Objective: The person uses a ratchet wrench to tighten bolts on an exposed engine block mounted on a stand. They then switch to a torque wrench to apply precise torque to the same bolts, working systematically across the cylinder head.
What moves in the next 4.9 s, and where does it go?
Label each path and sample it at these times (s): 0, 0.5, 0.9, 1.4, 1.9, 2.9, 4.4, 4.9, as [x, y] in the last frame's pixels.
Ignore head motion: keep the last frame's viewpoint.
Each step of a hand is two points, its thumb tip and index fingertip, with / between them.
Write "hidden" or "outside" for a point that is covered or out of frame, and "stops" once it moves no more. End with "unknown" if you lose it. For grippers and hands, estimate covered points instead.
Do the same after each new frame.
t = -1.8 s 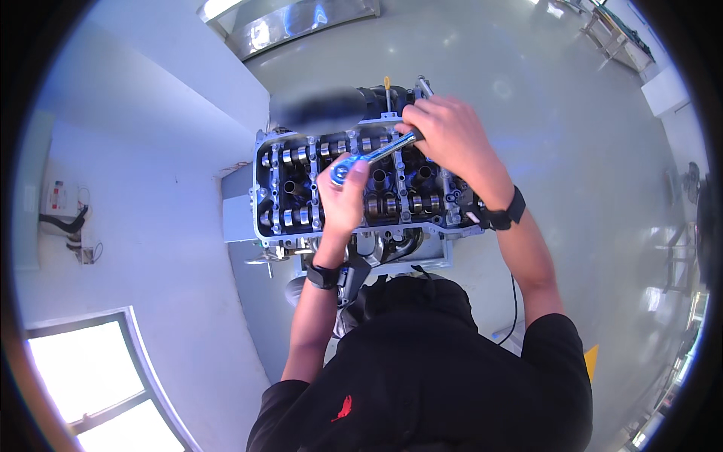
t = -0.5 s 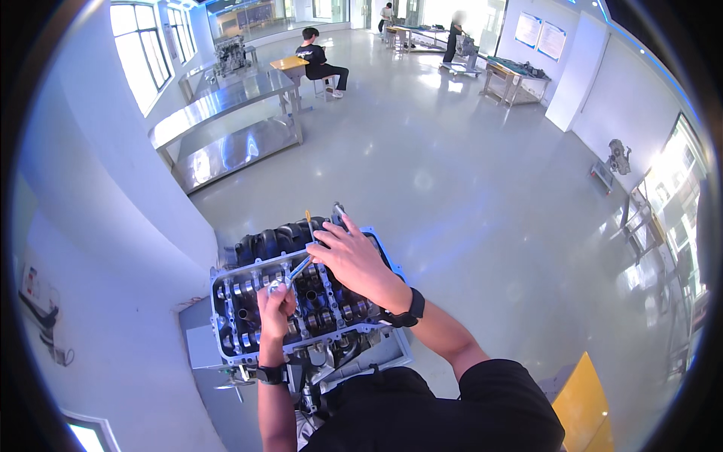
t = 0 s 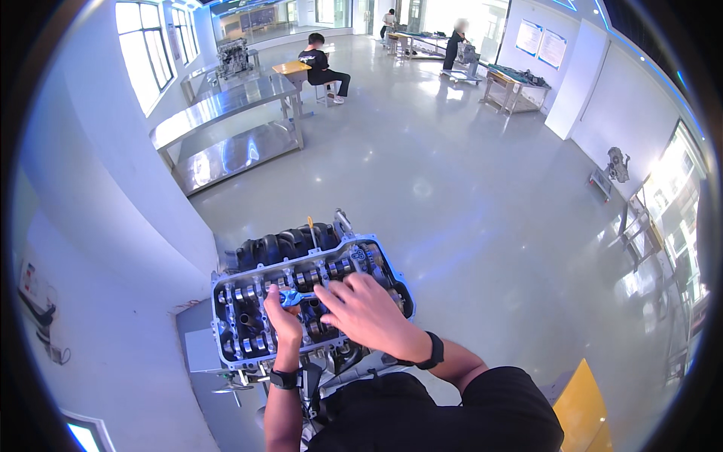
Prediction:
chrome ratchet wrench with black grip and extension: [313, 296] [308, 283] [305, 317] [303, 307] [305, 273] [330, 281] [308, 290] [296, 295]
left hand: [270, 285]/[284, 301] [285, 289]/[293, 314] [250, 284]/[272, 303] [244, 288]/[268, 299] [247, 279]/[272, 297] [283, 294]/[294, 318] [273, 237]/[283, 261] [271, 237]/[281, 264]
right hand: [329, 319]/[325, 290] [336, 275]/[316, 265] [340, 342]/[322, 327] [338, 343]/[327, 326] [344, 282]/[335, 263] [361, 260]/[360, 241] [321, 322]/[319, 316] [304, 340]/[295, 332]

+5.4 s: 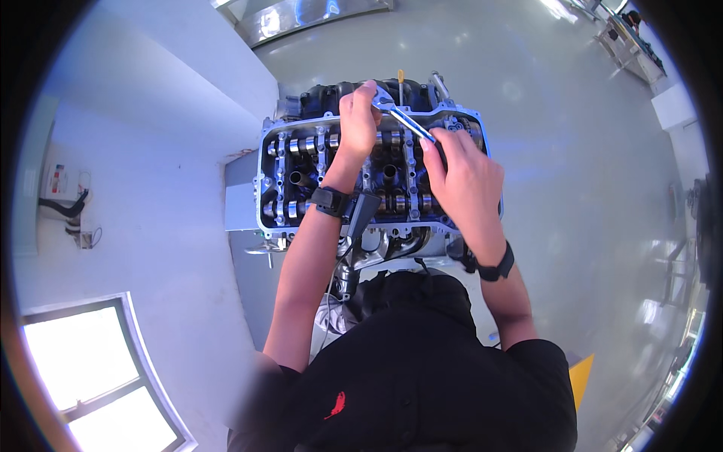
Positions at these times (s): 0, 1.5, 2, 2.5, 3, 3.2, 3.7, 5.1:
chrome ratchet wrench with black grip and extension: [418, 129] [394, 131] [396, 86] [395, 72] [391, 72] [384, 77] [383, 73] [369, 92]
left hand: [366, 83]/[375, 107] [333, 81]/[351, 105] [342, 79]/[349, 108] [350, 78]/[357, 111] [347, 79]/[359, 113] [340, 79]/[353, 114] [341, 81]/[363, 112] [346, 98]/[361, 114]
right hand: [427, 143]/[441, 138] [412, 160]/[418, 136] [425, 106]/[423, 94] [409, 70]/[407, 57] [408, 78]/[410, 70] [402, 80]/[405, 71] [394, 78]/[392, 71] [373, 103]/[359, 91]

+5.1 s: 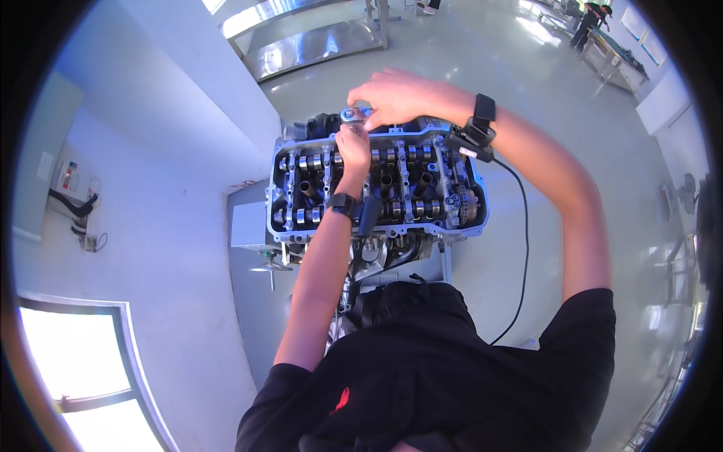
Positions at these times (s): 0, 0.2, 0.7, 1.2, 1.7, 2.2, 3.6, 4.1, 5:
chrome ratchet wrench with black grip and extension: [368, 115] [391, 141] [386, 145] [390, 135] [433, 171] [432, 170] [429, 126] [423, 119] [436, 124]
left hand: [349, 121]/[361, 136] [352, 123]/[363, 133] [338, 125]/[355, 136] [348, 109]/[384, 123] [409, 145]/[430, 163] [408, 142]/[428, 164] [415, 153]/[422, 173] [362, 112]/[385, 120] [394, 91]/[400, 112]
right hand: [372, 122]/[360, 113] [370, 129]/[351, 119] [365, 137]/[359, 122] [394, 148]/[383, 124] [433, 185]/[423, 153] [431, 183]/[421, 151] [420, 107]/[432, 109] [449, 125]/[458, 115] [447, 140]/[453, 132]

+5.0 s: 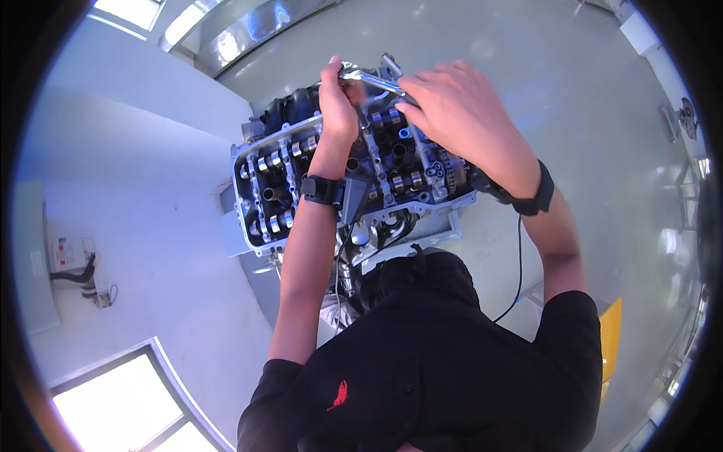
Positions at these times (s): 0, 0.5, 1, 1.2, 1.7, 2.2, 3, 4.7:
chrome ratchet wrench with black grip and extension: [392, 88] [394, 137] [411, 114] [409, 92] [347, 56] [321, 107] [313, 67] [460, 164]
left hand: [333, 61]/[346, 83] [334, 85]/[346, 108] [338, 76]/[354, 90] [341, 80]/[356, 104] [362, 80]/[366, 106] [356, 98]/[341, 83] [371, 81]/[367, 76] [430, 118]/[425, 148]
right hand: [408, 107]/[413, 94] [416, 160]/[416, 139] [436, 137]/[426, 114] [437, 100]/[430, 84] [332, 33]/[327, 24] [290, 189]/[266, 159] [317, 98]/[299, 53] [492, 211]/[480, 194]

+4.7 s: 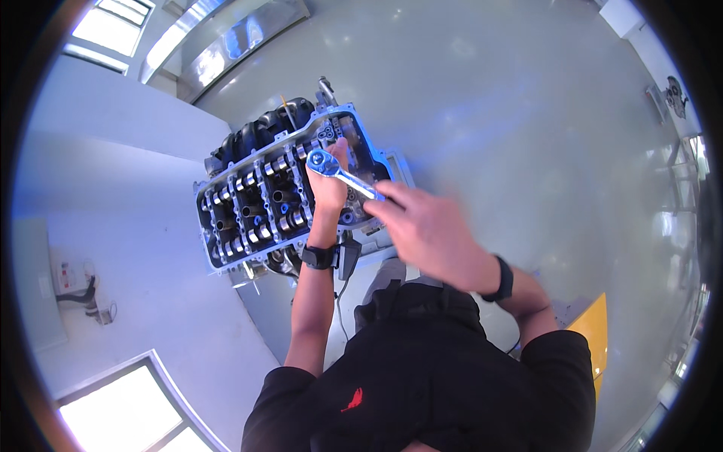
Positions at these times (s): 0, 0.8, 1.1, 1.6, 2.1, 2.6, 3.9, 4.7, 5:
chrome ratchet wrench with black grip and extension: [365, 188] [346, 124] [309, 171] [311, 144] [359, 114] [352, 111] [244, 135] [312, 143] [359, 85]
left hand: [342, 144]/[341, 173] [370, 155]/[368, 175] [354, 167]/[357, 172] [359, 168]/[358, 161] [356, 148]/[360, 163] [324, 127]/[325, 142] [327, 127]/[320, 109] [357, 113]/[358, 121] [358, 107]/[366, 126]
right hand: [391, 232]/[373, 219] [338, 107]/[310, 74] [311, 246]/[267, 217] [297, 195]/[261, 151] [377, 139]/[339, 139] [378, 110]/[360, 94] [270, 169]/[233, 124] [278, 179]/[249, 137] [330, 126]/[308, 81]

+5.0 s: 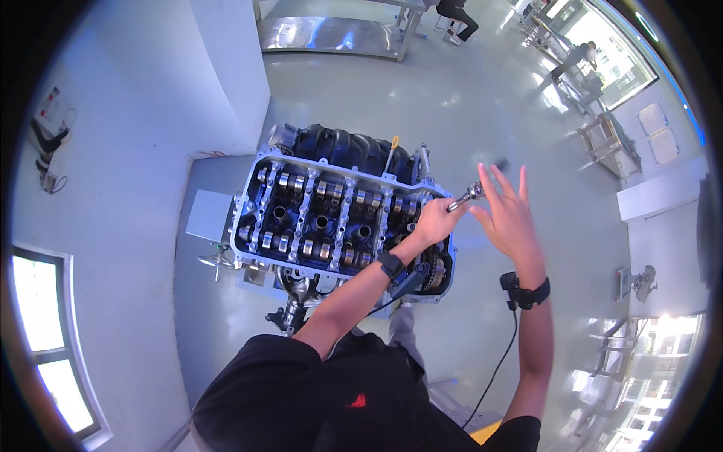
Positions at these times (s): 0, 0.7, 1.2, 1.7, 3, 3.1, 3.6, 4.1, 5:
chrome ratchet wrench with black grip and extension: [477, 189] [405, 253] [438, 126] [462, 279] outside outside outside stops
left hand: [465, 204]/[456, 219] [456, 207]/[444, 214] [439, 138]/[444, 125] [473, 304]/[474, 301] outside outside outside outside outside
right hand: [465, 215]/[477, 171] [452, 269]/[452, 256] [373, 429]/[379, 426] [377, 418]/[383, 413] outside outside outside outside outside

